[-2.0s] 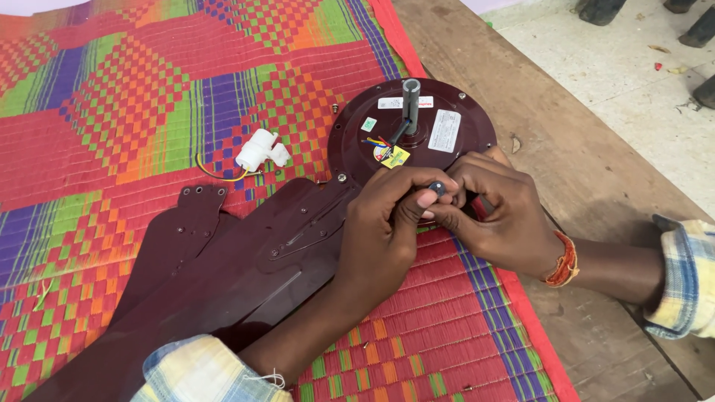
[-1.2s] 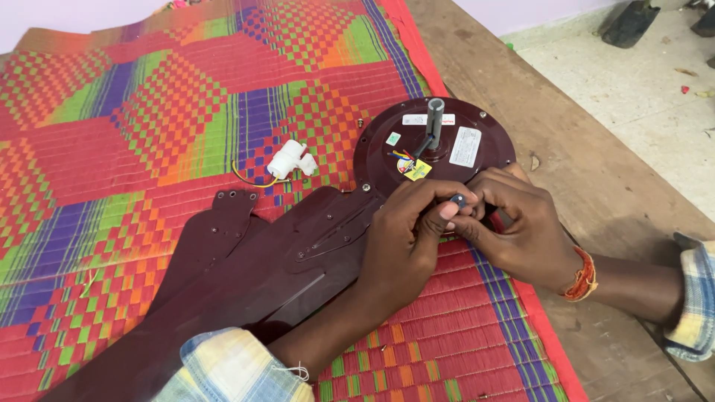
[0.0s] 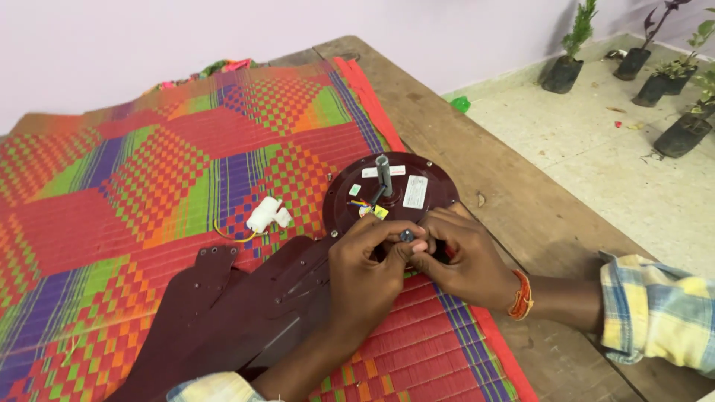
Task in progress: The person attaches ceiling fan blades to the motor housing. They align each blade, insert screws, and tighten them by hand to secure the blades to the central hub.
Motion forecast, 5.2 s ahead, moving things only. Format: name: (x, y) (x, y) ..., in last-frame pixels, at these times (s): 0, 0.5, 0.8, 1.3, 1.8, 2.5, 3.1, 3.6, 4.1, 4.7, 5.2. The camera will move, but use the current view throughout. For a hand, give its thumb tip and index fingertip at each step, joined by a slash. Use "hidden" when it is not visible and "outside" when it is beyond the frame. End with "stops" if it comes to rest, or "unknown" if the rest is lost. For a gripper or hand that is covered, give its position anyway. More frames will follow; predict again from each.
left hand: (421, 241)/(417, 228) (422, 240)/(411, 228) (423, 241)/(411, 231) (421, 241)/(410, 235) (422, 243)/(414, 236) (425, 243)/(414, 236) (409, 239)/(422, 240) (418, 236)/(429, 244) (415, 234)/(428, 239) (427, 245)/(413, 236) (422, 241)/(419, 238)
right hand: (409, 253)/(434, 249) (412, 255)/(431, 250) (411, 256)/(431, 251) (411, 256)/(432, 252) (414, 253)/(420, 255) (417, 253)/(419, 253) (410, 257)/(424, 254) (408, 255)/(427, 256) (411, 253)/(424, 253) (415, 252)/(435, 254) (409, 255)/(440, 257)

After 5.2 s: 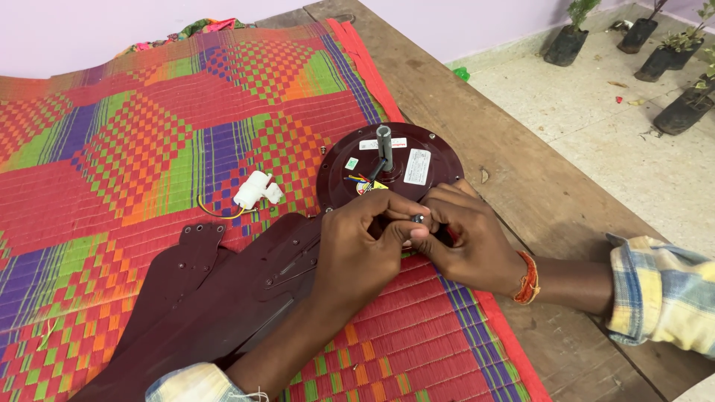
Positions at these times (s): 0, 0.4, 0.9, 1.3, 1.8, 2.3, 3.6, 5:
left hand: (422, 219)/(419, 216) (420, 215)/(424, 211) (416, 215)/(421, 204) (417, 216)/(420, 203) (426, 220)/(411, 199) (424, 218)/(413, 209) (417, 213)/(427, 220) (402, 211)/(421, 211)
right hand: (407, 234)/(439, 235) (406, 238)/(420, 230) (404, 238)/(423, 229) (404, 238)/(421, 228) (412, 228)/(435, 226) (414, 234)/(442, 231) (406, 232)/(402, 229) (403, 240)/(418, 227)

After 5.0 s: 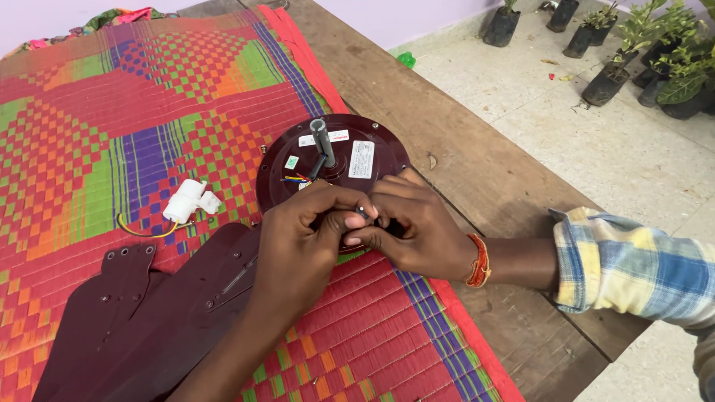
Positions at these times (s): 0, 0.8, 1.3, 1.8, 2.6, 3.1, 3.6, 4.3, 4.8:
left hand: (346, 212)/(366, 211) (364, 214)/(382, 209) (363, 212)/(381, 211) (370, 226)/(364, 207) (355, 220)/(357, 214) (358, 227)/(361, 224) (350, 230)/(361, 223) (369, 232)/(358, 222) (352, 226)/(353, 228)
right hand: (352, 242)/(366, 226) (354, 239)/(352, 217) (352, 242)/(361, 223) (365, 233)/(363, 219) (361, 242)/(360, 226) (380, 222)/(369, 203) stops

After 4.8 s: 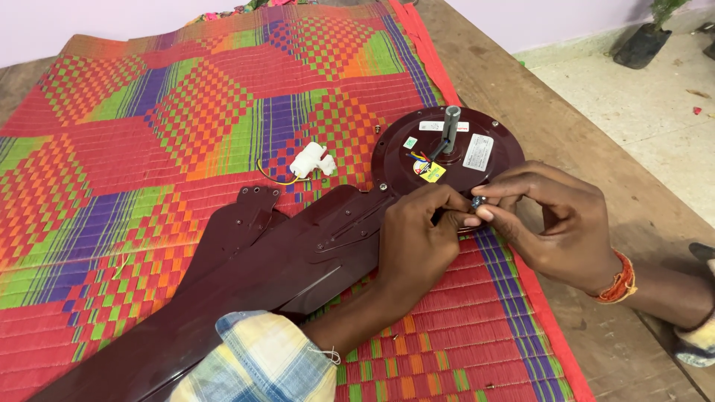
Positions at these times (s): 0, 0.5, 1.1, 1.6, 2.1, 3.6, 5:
small screwdriver: (477, 202) (475, 205) (475, 202) (475, 204) (482, 203) (492, 210) (489, 211)
right hand: (486, 211)/(483, 190) (485, 213)/(483, 196) (481, 215)/(471, 188) (483, 214)/(475, 198) (481, 214)/(486, 206) (494, 207)/(479, 207) (488, 219)/(491, 207)

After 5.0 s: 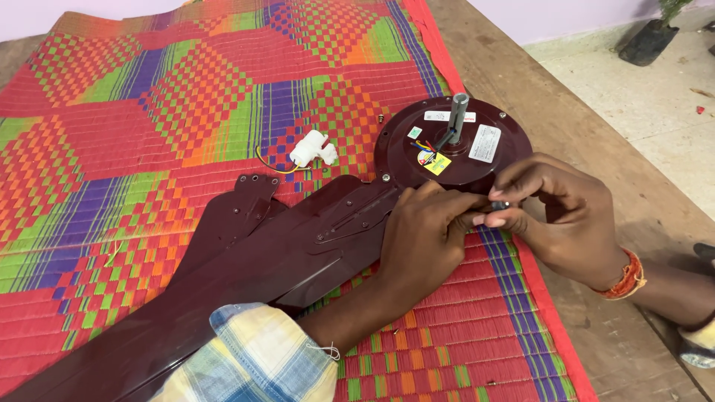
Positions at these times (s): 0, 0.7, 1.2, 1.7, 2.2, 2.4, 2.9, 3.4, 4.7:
small screwdriver: (497, 205) (491, 208) (494, 203) (491, 203) (491, 200) (494, 199) (494, 194) (499, 195) (517, 180)
left hand: (467, 213)/(484, 200) (479, 210)/(479, 203) (460, 211)/(478, 204) (467, 207)/(480, 197) (456, 213)/(479, 203) (457, 214)/(479, 201) (461, 209)/(477, 196) (458, 213)/(477, 200) (451, 192)/(470, 176)
right hand: (496, 214)/(500, 202) (496, 209)/(488, 199) (493, 216)/(495, 196) (494, 210)/(501, 198) (500, 202)/(482, 188) (496, 207)/(490, 190) (492, 207)/(492, 188) (493, 207)/(495, 186) (524, 178)/(515, 172)

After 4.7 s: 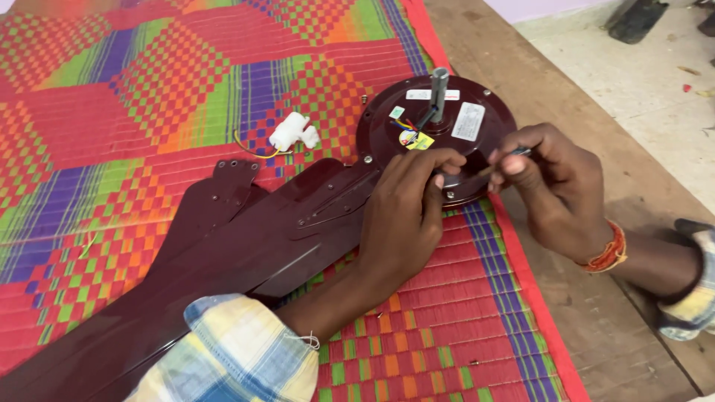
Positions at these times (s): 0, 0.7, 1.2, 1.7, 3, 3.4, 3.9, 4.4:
small screwdriver: (503, 162) (481, 182) (477, 194) hidden hidden hidden hidden hidden
maroon fan blade: (201, 279) (201, 279) (201, 279) (201, 279) (311, 364) (314, 357) (316, 362) (311, 348)
stacked maroon fan blades: (204, 207) (204, 207) (208, 216) (218, 210) (229, 258) (252, 249) (268, 256) (278, 239)
left hand: (436, 175)/(455, 159) (360, 182)/(351, 144) (264, 202)/(213, 169) (271, 204)/(226, 178) (281, 165)/(258, 155) (293, 137)/(286, 128) (315, 135)/(313, 128) (338, 106)/(337, 102)
right hand: (510, 160)/(500, 154) (476, 188)/(461, 183) (468, 205)/(457, 198) (394, 252)/(389, 243) (414, 312)/(400, 293) (418, 314)/(403, 292) (423, 318)/(404, 295) (408, 311)/(397, 290)

